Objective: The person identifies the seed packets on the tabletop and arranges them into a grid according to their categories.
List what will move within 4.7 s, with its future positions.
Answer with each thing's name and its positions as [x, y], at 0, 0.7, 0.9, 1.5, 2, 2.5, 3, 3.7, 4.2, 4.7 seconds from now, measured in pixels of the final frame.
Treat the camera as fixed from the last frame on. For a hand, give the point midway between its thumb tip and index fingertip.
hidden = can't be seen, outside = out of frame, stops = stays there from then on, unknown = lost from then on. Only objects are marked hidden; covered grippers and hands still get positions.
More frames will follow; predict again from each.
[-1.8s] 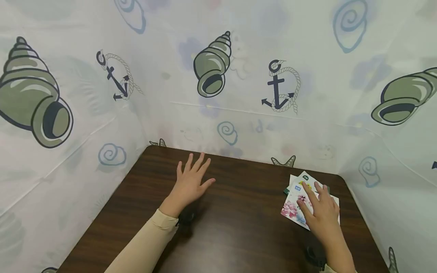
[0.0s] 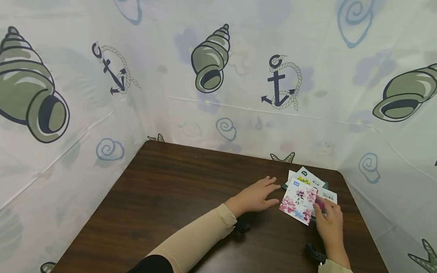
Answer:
pink blossom seed packet: [299, 201] [299, 202] [299, 201] [296, 201] [289, 199] [274, 192] [264, 193] [260, 191] [253, 187] [242, 179]
left hand: [273, 193] [286, 211] [287, 213] [283, 213] [280, 204] [265, 203] [261, 199] [260, 198] [254, 192] [243, 182]
right hand: [311, 201] [306, 204] [306, 204] [306, 203] [307, 201] [306, 201] [305, 205] stops

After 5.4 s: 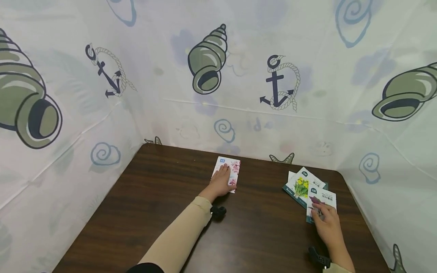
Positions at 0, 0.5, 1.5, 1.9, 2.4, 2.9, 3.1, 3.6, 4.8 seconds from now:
pink blossom seed packet: [225, 174] [214, 170] stops
magenta flower seed packet: [322, 205] [322, 205] [321, 205] [317, 204] [309, 202] [303, 202] [299, 201] [290, 200] [275, 198]
left hand: [227, 176] [216, 172] stops
right hand: [306, 207] [306, 208] [306, 210] [304, 208] [300, 207] [292, 209] [288, 209] [280, 211] [267, 209]

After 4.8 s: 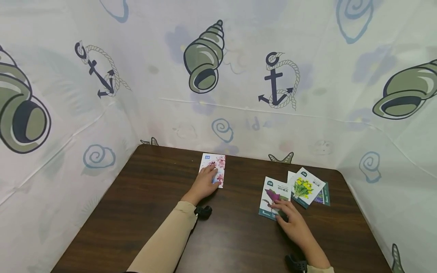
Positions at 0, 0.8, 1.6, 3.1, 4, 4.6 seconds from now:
magenta flower seed packet: [275, 199] [263, 188] [257, 182] [248, 173] stops
right hand: [267, 210] [256, 199] [249, 192] [245, 190] [247, 188] [266, 182]

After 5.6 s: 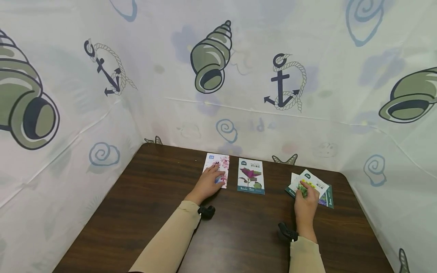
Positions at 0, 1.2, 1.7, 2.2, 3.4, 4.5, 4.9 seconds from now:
yellow flower seed packet: [307, 190] [301, 190] [302, 192] [303, 191] [295, 203] [288, 216] [285, 218]
lavender seed packet: [313, 191] [306, 190] stops
right hand: [293, 186] [299, 195] [302, 198] [305, 197] [297, 203] [287, 220] [281, 220]

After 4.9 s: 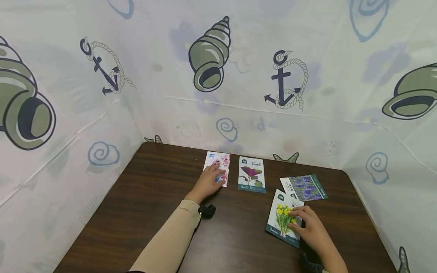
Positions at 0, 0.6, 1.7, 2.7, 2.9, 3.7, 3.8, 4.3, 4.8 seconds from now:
yellow flower seed packet: [285, 218] [278, 226] [238, 222] [211, 215] [209, 215] [207, 217] stops
right hand: [282, 220] [274, 226] [233, 226] [216, 225] [215, 225] [213, 226] [213, 226] [218, 217] [237, 202]

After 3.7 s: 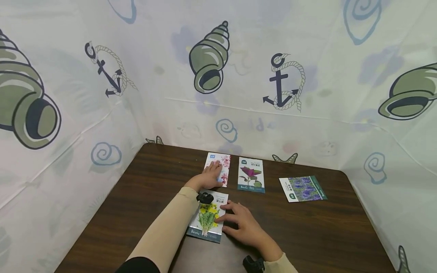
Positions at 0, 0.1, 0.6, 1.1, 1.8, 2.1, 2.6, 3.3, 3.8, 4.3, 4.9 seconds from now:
lavender seed packet: [303, 189] [303, 189] [303, 189] [303, 189] [303, 189] [303, 189] [302, 191] [299, 190] [289, 191] [288, 191] [289, 195]
right hand: [214, 224] [214, 224] [219, 215] [237, 200] [275, 188] [282, 187] [286, 189] [280, 191] [278, 194] [274, 193] [274, 197]

